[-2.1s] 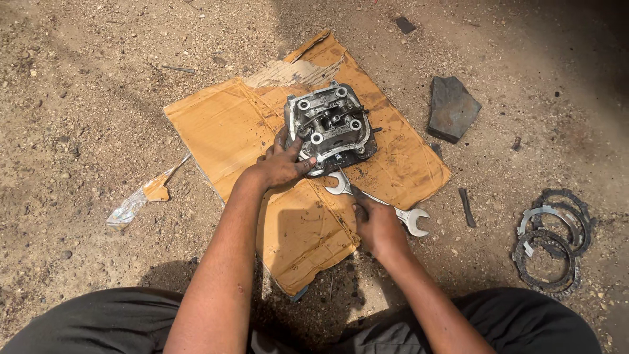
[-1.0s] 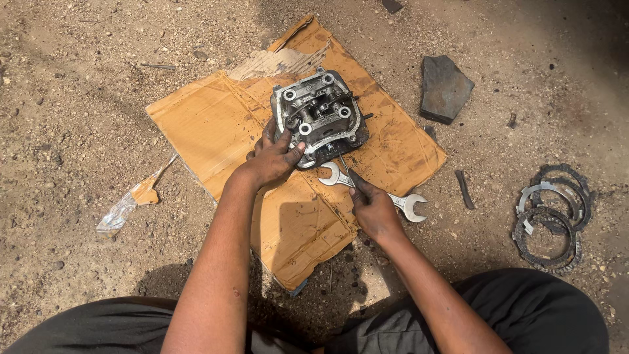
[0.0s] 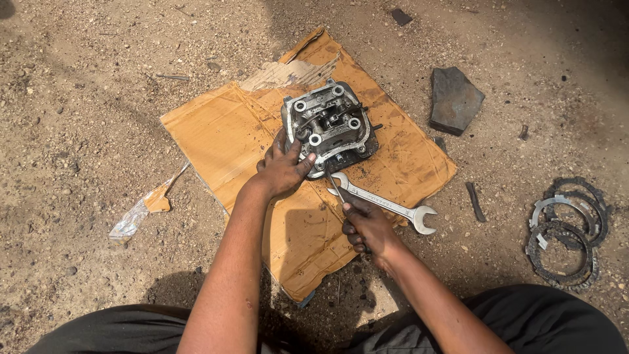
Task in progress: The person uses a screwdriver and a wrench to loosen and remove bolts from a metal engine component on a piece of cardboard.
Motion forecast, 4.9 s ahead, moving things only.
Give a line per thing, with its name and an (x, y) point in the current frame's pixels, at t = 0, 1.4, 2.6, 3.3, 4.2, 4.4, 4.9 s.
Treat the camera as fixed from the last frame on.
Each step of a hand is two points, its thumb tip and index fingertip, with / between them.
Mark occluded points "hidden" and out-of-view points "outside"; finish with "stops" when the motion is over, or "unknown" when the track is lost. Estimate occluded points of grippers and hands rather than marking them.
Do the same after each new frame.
green-handled screwdriver: (341, 199) (332, 206) (336, 204) (387, 216) (362, 167) (361, 171) (360, 171)
left hand: (314, 156)/(299, 136) (311, 162)/(298, 137) (311, 162)/(298, 135) (311, 165)/(303, 135) (321, 159)/(301, 134) (327, 165)/(299, 130) (327, 164)/(295, 128)
right hand: (347, 210)/(343, 194) (335, 209)/(329, 191) (338, 213)/(335, 195) (386, 210)/(385, 193) (373, 183)/(370, 179) (368, 193)/(366, 169) (358, 178)/(364, 162)

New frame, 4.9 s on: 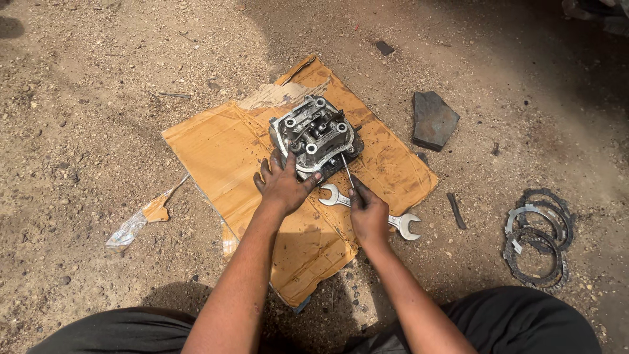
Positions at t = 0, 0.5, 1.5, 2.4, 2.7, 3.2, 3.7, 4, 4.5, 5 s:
metal engine cylinder head: (314, 137) (315, 137) (320, 137) (303, 147) (301, 149) (301, 151) stops
green-handled screwdriver: (352, 184) (345, 191) (399, 161) (381, 168) (380, 161) (396, 140) (380, 148) (387, 163) (368, 168) (350, 183)
left hand: (321, 178)/(291, 145) (324, 177)/(292, 148) (322, 157)/(284, 114) (295, 136)/(261, 122) (292, 138)/(265, 122) (295, 138)/(270, 122) (299, 144)/(269, 123) (302, 146)/(272, 124) stops
right hand: (351, 190)/(355, 176) (344, 196)/(355, 172) (378, 162)/(387, 166) (368, 165)/(369, 168) (365, 167)/(367, 157) (399, 155)/(413, 132) (394, 145)/(414, 125) (399, 152)/(424, 145) (381, 171)/(403, 170) (357, 193)/(371, 201)

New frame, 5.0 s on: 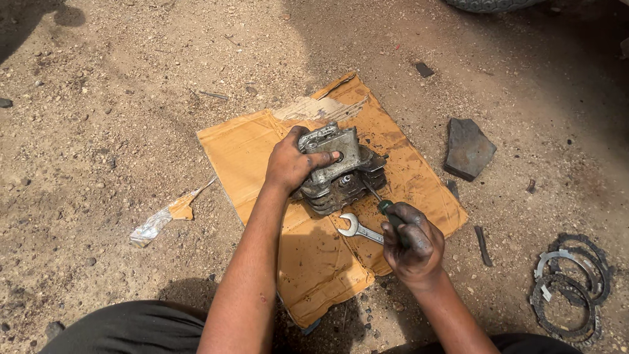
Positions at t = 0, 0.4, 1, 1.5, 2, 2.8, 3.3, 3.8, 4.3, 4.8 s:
green-handled screwdriver: (384, 206) (390, 199) (384, 203) (382, 202) (380, 205) (405, 188) (389, 190) (391, 189) (380, 188) (389, 192)
right hand: (388, 216)/(406, 227) (386, 205)/(414, 207) (380, 208)/(388, 209) (379, 204)/(387, 209) (372, 214)/(378, 221) (420, 173)/(442, 182) (400, 184)/(414, 193) (396, 187)/(419, 193) (382, 188)/(396, 190) (392, 194)/(414, 197)

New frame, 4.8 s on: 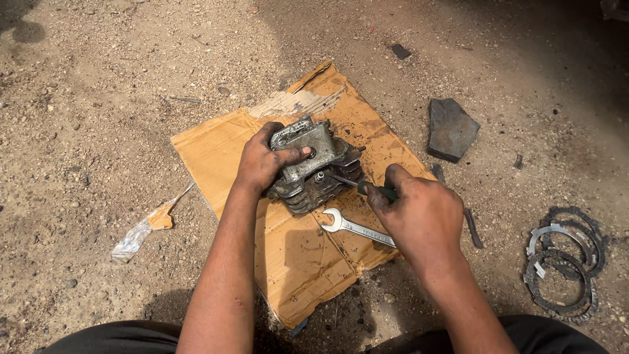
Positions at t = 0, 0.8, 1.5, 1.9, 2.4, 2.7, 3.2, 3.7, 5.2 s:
metal engine cylinder head: (313, 165) (311, 167) (311, 166) (304, 162) (298, 151) (303, 147) (275, 154) (273, 157) (304, 160)
green-handled screwdriver: (364, 188) (366, 184) (380, 174) (340, 182) (351, 167) (357, 163) (420, 151) (354, 171) (341, 176)
left hand: (308, 154)/(285, 127) (306, 157)/(285, 130) (305, 156)/(283, 130) (295, 147)/(280, 127) (288, 133)/(272, 118) (292, 128)/(279, 115) (252, 140)/(262, 141) (249, 143)/(259, 141) (299, 143)/(286, 121)
right hand: (365, 189)/(390, 191) (374, 189)/(396, 165) (390, 175)/(403, 174) (338, 187)/(354, 183) (364, 162)/(374, 179) (377, 153)/(383, 175) (460, 139)/(460, 159) (381, 161)/(390, 180) (352, 170)/(362, 182)

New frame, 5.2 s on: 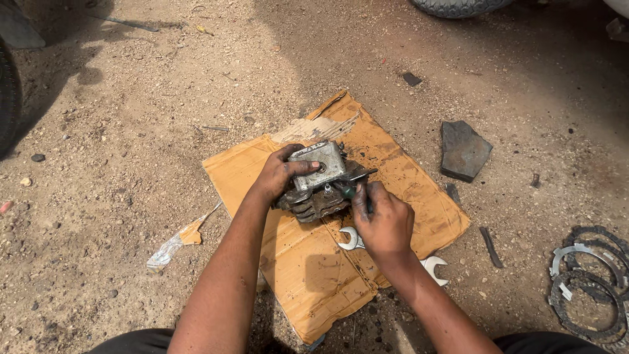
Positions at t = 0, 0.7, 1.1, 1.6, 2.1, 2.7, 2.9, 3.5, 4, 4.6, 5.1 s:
metal engine cylinder head: (319, 182) (315, 172) (314, 170) (316, 169) (317, 168) (319, 172) (318, 168) (325, 171) (327, 169) (326, 163) (325, 168)
green-handled screwdriver: (350, 192) (362, 185) (365, 182) (362, 184) (362, 184) (378, 179) (381, 179) (354, 189) (344, 195) (345, 190) (354, 188)
left hand: (314, 166)/(303, 148) (306, 155)/(297, 143) (307, 154)/(296, 143) (307, 152)/(297, 142) (311, 151)/(292, 143) (310, 159)/(302, 143) (309, 155)/(302, 140) (317, 153)/(302, 143) (320, 150)/(291, 148) stops
right hand: (359, 186)/(369, 198) (386, 174)/(393, 194) (386, 172)/(391, 193) (383, 175)/(390, 195) (387, 175)/(390, 195) (396, 165)/(407, 179) (400, 160)/(410, 177) (371, 176)/(381, 190) (352, 196)/(368, 208) (348, 196)/(362, 208) (363, 183)/(377, 195)

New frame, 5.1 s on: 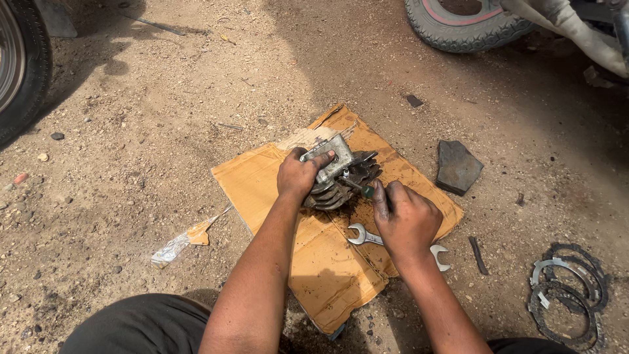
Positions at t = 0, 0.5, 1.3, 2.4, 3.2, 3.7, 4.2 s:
green-handled screwdriver: (368, 192) (361, 193) (380, 185) (346, 185) (362, 191) (368, 191) (378, 188)
left hand: (331, 156)/(303, 153) (327, 153)/(298, 154) (330, 154)/(300, 153) (311, 154)/(296, 158) (317, 152)/(289, 158) (320, 153)/(292, 157) (336, 157)/(302, 155)
right hand: (376, 187)/(388, 199) (369, 192)/(379, 203) (400, 180)/(406, 199) (351, 199)/(356, 182) (379, 195)/(368, 190) (379, 192)/(374, 192) (395, 187)/(383, 188)

